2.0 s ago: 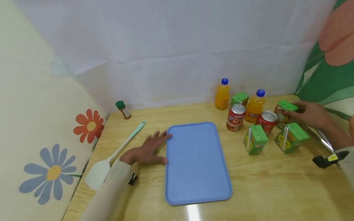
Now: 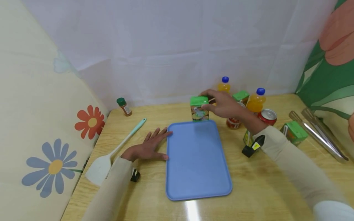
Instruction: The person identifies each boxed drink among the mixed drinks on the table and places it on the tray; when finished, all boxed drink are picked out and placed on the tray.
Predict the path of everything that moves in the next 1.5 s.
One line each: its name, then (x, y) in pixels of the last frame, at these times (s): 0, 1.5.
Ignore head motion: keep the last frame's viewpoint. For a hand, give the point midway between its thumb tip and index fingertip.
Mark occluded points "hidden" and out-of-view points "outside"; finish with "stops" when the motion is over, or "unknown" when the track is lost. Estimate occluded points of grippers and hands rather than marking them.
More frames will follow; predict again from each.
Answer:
green juice box: (199, 109) (183, 124)
right hand: (189, 102) (178, 105)

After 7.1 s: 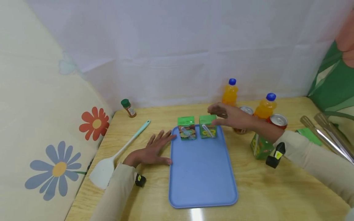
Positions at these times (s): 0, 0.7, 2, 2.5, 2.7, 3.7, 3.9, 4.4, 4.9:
green juice box: (261, 147) (261, 147) (263, 144) (261, 141) (258, 135) (200, 135) (192, 139) (183, 149) (184, 149)
right hand: (198, 116) (232, 110) (253, 138) (253, 135) (249, 131) (189, 129) (181, 132) (173, 142) (174, 142)

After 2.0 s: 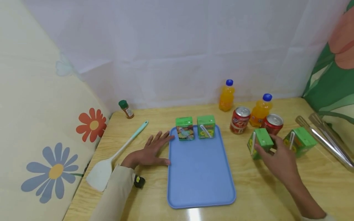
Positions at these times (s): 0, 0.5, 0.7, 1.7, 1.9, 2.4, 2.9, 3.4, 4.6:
green juice box: (260, 144) (258, 141) (255, 135) (198, 135) (190, 139) (182, 149) stops
right hand: (251, 138) (251, 135) (247, 130) (187, 129) (180, 132) (171, 143) (173, 143) (187, 132) (281, 124)

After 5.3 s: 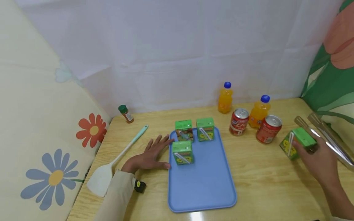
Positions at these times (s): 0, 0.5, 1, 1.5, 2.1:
green juice box: (297, 143) (298, 139) (276, 133) (244, 133) (215, 145)
right hand: (287, 137) (289, 132) (264, 126) (231, 127) (201, 140)

